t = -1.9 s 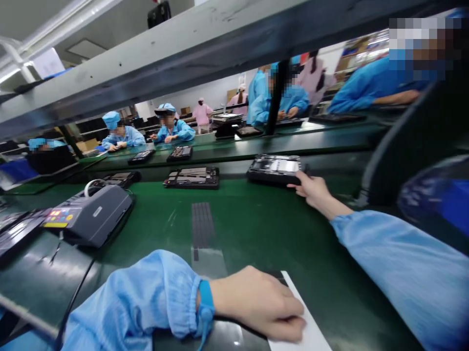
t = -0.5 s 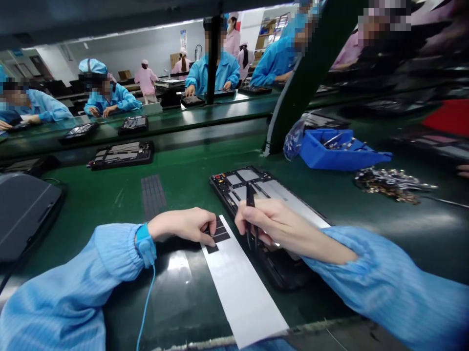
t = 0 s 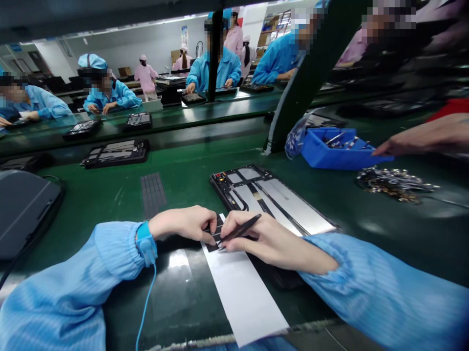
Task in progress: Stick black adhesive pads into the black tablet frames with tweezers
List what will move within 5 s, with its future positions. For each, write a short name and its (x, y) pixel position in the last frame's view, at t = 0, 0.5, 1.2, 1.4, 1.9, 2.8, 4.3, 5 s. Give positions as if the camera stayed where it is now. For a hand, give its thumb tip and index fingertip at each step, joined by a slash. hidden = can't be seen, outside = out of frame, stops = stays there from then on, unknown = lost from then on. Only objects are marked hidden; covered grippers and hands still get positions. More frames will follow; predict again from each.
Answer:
black tweezers: (240, 229) (236, 224) (274, 195) (273, 195) (271, 204) (164, 189) (265, 176) (244, 178)
left hand: (215, 245)/(211, 235) (215, 246)/(213, 235) (231, 219)/(239, 212) (230, 220)/(239, 213) (228, 218)/(241, 216) (207, 238)/(202, 216) (227, 223)/(222, 207) (226, 230)/(232, 210)
right hand: (224, 243)/(226, 242) (216, 238)/(224, 242) (247, 194)/(262, 208) (246, 194)/(260, 208) (246, 203)/(257, 214) (154, 193)/(160, 196) (255, 176)/(259, 188) (230, 182)/(240, 193)

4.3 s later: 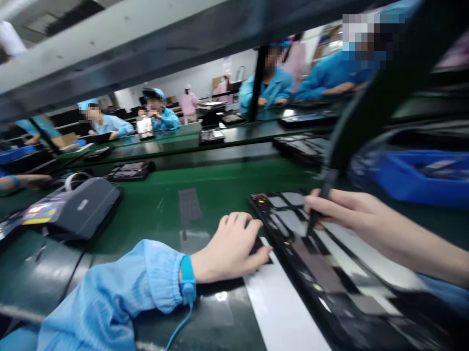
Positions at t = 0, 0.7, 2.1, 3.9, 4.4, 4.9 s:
black tablet frame: (333, 263) (333, 263) (333, 263) (254, 194) (187, 166) (183, 165)
black tweezers: (318, 203) (291, 202) (295, 207) (302, 186) (300, 188) (295, 171)
left hand: (268, 249)/(262, 230) (267, 257)/(275, 235) (271, 258)/(286, 240) (224, 153)/(222, 159) (187, 163)/(186, 165) (253, 171)/(254, 177)
right hand: (304, 202)/(311, 216) (273, 204)/(286, 218) (283, 200)/(291, 209) (290, 172)/(302, 189) (285, 174)/(299, 190) (281, 172)/(287, 173)

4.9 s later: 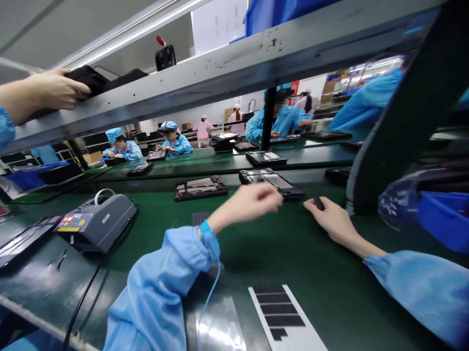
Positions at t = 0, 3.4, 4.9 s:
black tweezers: (319, 203) (421, 320) (401, 281)
left hand: (272, 201)/(273, 207) (297, 312)/(284, 309) (288, 330)/(281, 323)
right hand: (303, 203)/(310, 204) (360, 322)/(355, 320) (351, 266)/(384, 296)

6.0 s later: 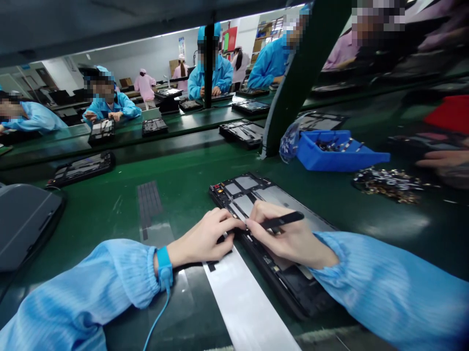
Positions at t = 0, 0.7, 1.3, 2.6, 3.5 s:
black tweezers: (277, 222) (283, 220) (157, 198) (250, 195) (237, 193)
left hand: (231, 234)/(246, 231) (233, 238)/(245, 239) (204, 245)/(198, 218) (207, 228)/(207, 216) (225, 246)/(240, 231)
right hand: (248, 219)/(260, 233) (251, 217)/(265, 232) (147, 205)/(153, 207) (234, 200)/(243, 206) (226, 197)/(235, 202)

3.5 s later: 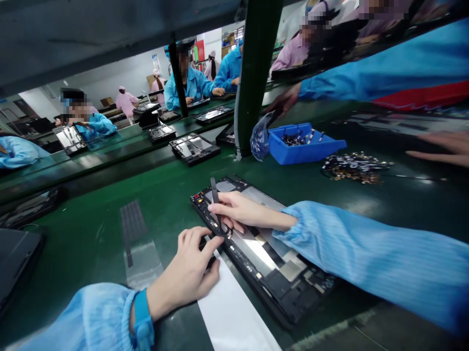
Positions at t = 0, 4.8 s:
black tablet frame: (194, 148) (170, 166)
black tweezers: (216, 202) (198, 153)
left hand: (212, 260)/(225, 241) (154, 177)/(159, 183)
right hand: (206, 208)/(216, 212) (186, 159)/(193, 160)

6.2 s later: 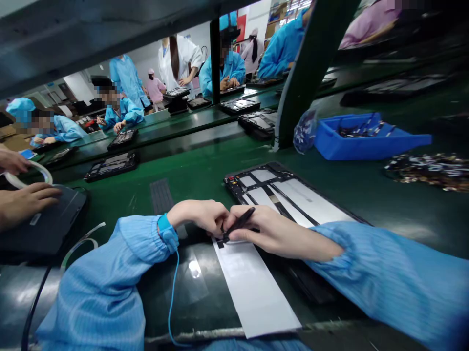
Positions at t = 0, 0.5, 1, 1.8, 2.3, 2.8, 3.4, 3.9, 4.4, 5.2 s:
black tweezers: (239, 223) (285, 188) (286, 197) (245, 168) (177, 185) (177, 184) (254, 185) (245, 180) stops
left hand: (218, 237)/(218, 234) (220, 236)/(222, 236) (244, 218)/(251, 215) (220, 205)/(228, 203) (171, 204)/(167, 205) (171, 204)/(167, 203) (241, 213)/(248, 207) (240, 229)/(250, 222) (241, 230)/(256, 220) (245, 236)/(255, 213)
right hand: (228, 234)/(226, 236) (253, 196)/(267, 207) (262, 197)/(273, 211) (230, 176)/(232, 178) (169, 188)/(172, 192) (169, 188)/(173, 191) (243, 192)/(256, 200) (236, 184)/(245, 192) (236, 184)/(245, 192) (238, 180)/(241, 187)

